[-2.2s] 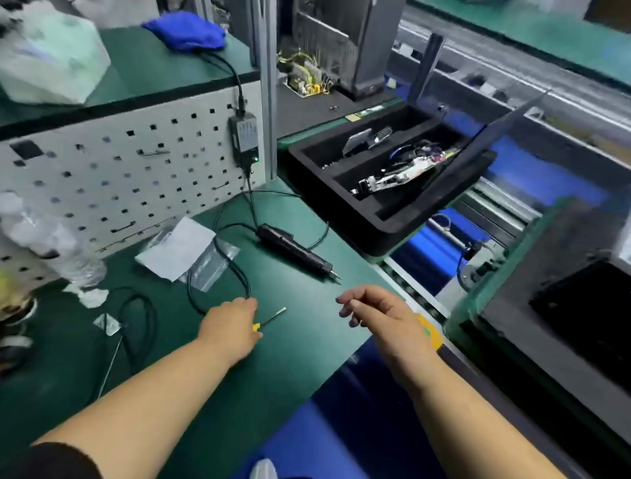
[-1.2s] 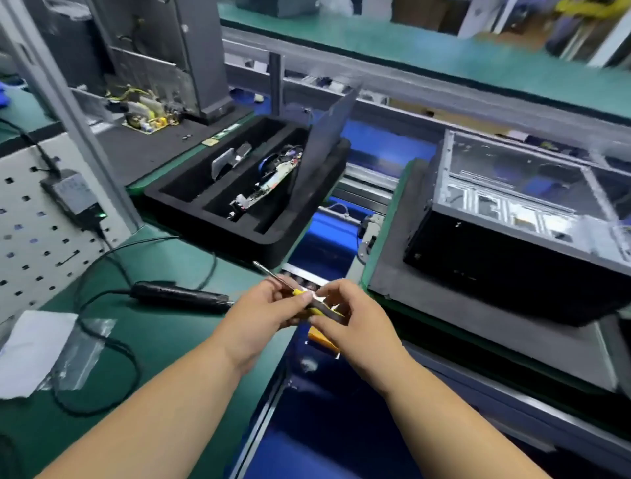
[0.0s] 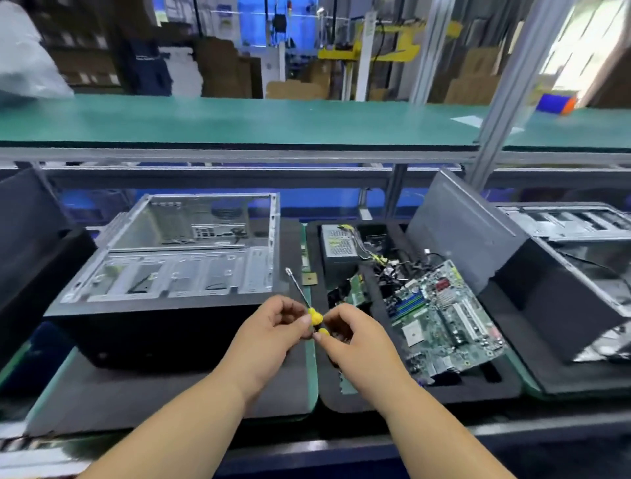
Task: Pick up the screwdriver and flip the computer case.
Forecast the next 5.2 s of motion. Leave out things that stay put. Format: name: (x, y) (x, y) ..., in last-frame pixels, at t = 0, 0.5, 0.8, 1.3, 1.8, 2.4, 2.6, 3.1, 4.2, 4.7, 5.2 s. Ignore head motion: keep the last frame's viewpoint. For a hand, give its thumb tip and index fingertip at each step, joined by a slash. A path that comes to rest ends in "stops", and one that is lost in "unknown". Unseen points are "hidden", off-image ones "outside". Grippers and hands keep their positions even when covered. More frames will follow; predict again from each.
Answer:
yellow and black screwdriver: (314, 315) (386, 333) stops
open black metal computer case: (177, 272) (177, 272) (177, 272) (177, 272) (177, 272) (178, 267) (184, 268) (196, 265) (180, 202) (181, 213) (179, 228)
left hand: (306, 320)/(305, 316) (325, 316)/(328, 309) (322, 311)/(329, 306) (295, 285)/(305, 281) (201, 273)/(204, 266) (97, 252)/(80, 235) (109, 247)/(104, 246) (124, 237)/(116, 233) (100, 219)/(98, 193) (93, 229)/(94, 221) (95, 263)/(98, 257)
right hand: (313, 335)/(322, 332) (383, 340)/(393, 343) (384, 342)/(396, 345) (377, 337)/(395, 336) (286, 266)/(294, 269) (233, 252)/(268, 237) (241, 251)/(275, 240) (255, 235)/(280, 243) (259, 218)/(256, 201) (254, 223)/(262, 211) (255, 261)/(257, 253)

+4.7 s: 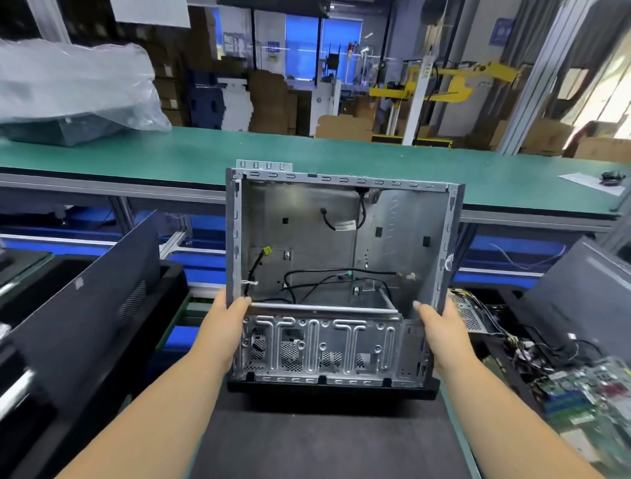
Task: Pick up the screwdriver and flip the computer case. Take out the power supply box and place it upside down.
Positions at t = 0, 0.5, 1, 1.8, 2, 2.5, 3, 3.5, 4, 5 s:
open black metal computer case: (337, 284) (336, 302) (338, 290) (334, 256) (329, 256) (326, 254) (326, 242) (329, 240) stops
left hand: (245, 295)/(239, 282) (243, 333)/(243, 324) (253, 319)/(245, 308) (265, 288)/(257, 287) (290, 294)/(249, 312) (298, 291)/(275, 304) (299, 276)/(278, 287) (303, 286)/(275, 294) (331, 317)/(332, 314) (400, 323)/(404, 318)
right hand: (415, 302)/(420, 287) (413, 347)/(416, 336) (406, 335)/(409, 324) (403, 293)/(404, 286) (392, 319)/(407, 302) (400, 324)/(412, 302) (394, 310)/(404, 292) (392, 306)/(395, 296) (415, 316)/(415, 311) (474, 304)/(483, 295)

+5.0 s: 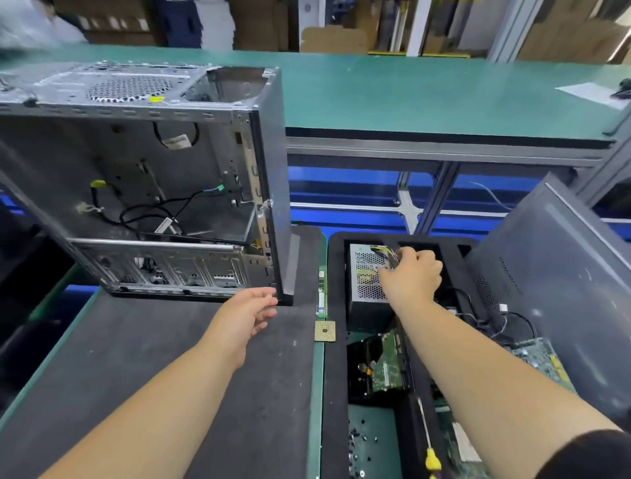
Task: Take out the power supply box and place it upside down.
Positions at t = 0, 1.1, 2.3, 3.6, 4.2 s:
gray power supply box with cables: (371, 284) (366, 283) (286, 336) (129, 382) (128, 372)
left hand: (265, 297)/(273, 290) (277, 294)/(282, 287) (218, 310)/(240, 329) (94, 380)/(48, 330) (170, 371)/(94, 330)
right hand: (384, 268)/(400, 256) (349, 268)/(389, 227) (267, 327)/(314, 227) (136, 430)/(169, 354) (190, 368)/(190, 355)

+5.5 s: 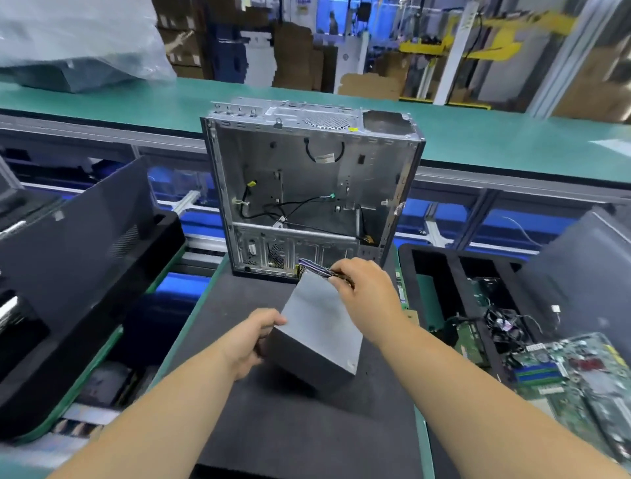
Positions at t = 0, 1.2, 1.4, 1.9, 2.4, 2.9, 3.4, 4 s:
gray power supply box with cables: (315, 331) (298, 348) (305, 338) (313, 342) (316, 340) (311, 340) (335, 341) (340, 343)
left hand: (282, 324)/(287, 320) (273, 276)/(277, 279) (254, 278)/(260, 277) (231, 324)/(230, 316) (284, 345)/(277, 330) (278, 344)/(280, 338) (285, 310)/(293, 316) (321, 387)/(305, 337)
right hand: (331, 274)/(329, 275) (271, 294)/(271, 274) (316, 274)/(312, 256) (365, 293)/(356, 293) (359, 318)/(358, 307) (357, 313)/(354, 313) (387, 345)/(392, 349) (421, 345)/(420, 356)

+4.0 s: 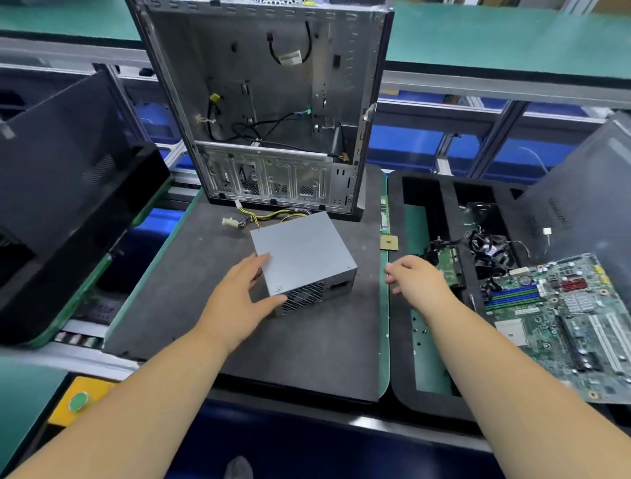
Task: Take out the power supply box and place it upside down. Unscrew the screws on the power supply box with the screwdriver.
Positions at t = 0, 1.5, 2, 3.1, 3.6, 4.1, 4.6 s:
yellow and black screwdriver: hidden (398, 252) (345, 248) (256, 197) (235, 175) (234, 170) (245, 168)
gray power supply box with cables: (304, 261) (304, 262) (296, 260) (291, 263) (284, 265) (287, 262) (292, 264)
left hand: (282, 300)/(268, 255) (280, 288)/(267, 256) (260, 277)/(259, 258) (262, 236)/(253, 206) (270, 234)/(263, 218) stops
right hand: (388, 263)/(388, 274) (399, 251)/(394, 251) (339, 257)/(354, 261) (280, 205)/(280, 195) (266, 183)/(252, 163) (260, 175)/(251, 160) (262, 179)/(250, 166)

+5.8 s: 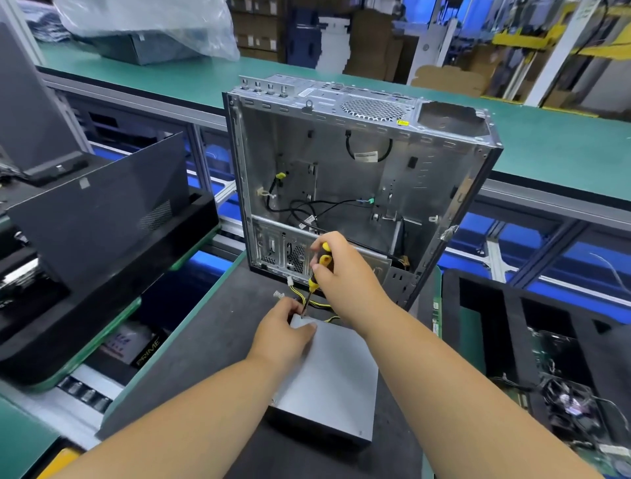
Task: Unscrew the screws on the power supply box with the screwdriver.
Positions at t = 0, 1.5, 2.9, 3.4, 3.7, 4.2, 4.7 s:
yellow and black screwdriver: (315, 279) (315, 284) (296, 279) (313, 280) (323, 285) (313, 281) (316, 284)
gray power supply box with cables: (325, 380) (325, 383) (312, 373) (318, 372) stops
right hand: (311, 259)/(310, 251) (318, 254)/(320, 263) (310, 252)/(292, 256) (342, 238)/(321, 259) (327, 265)/(341, 269) (312, 266)/(322, 269) (320, 270)/(326, 273)

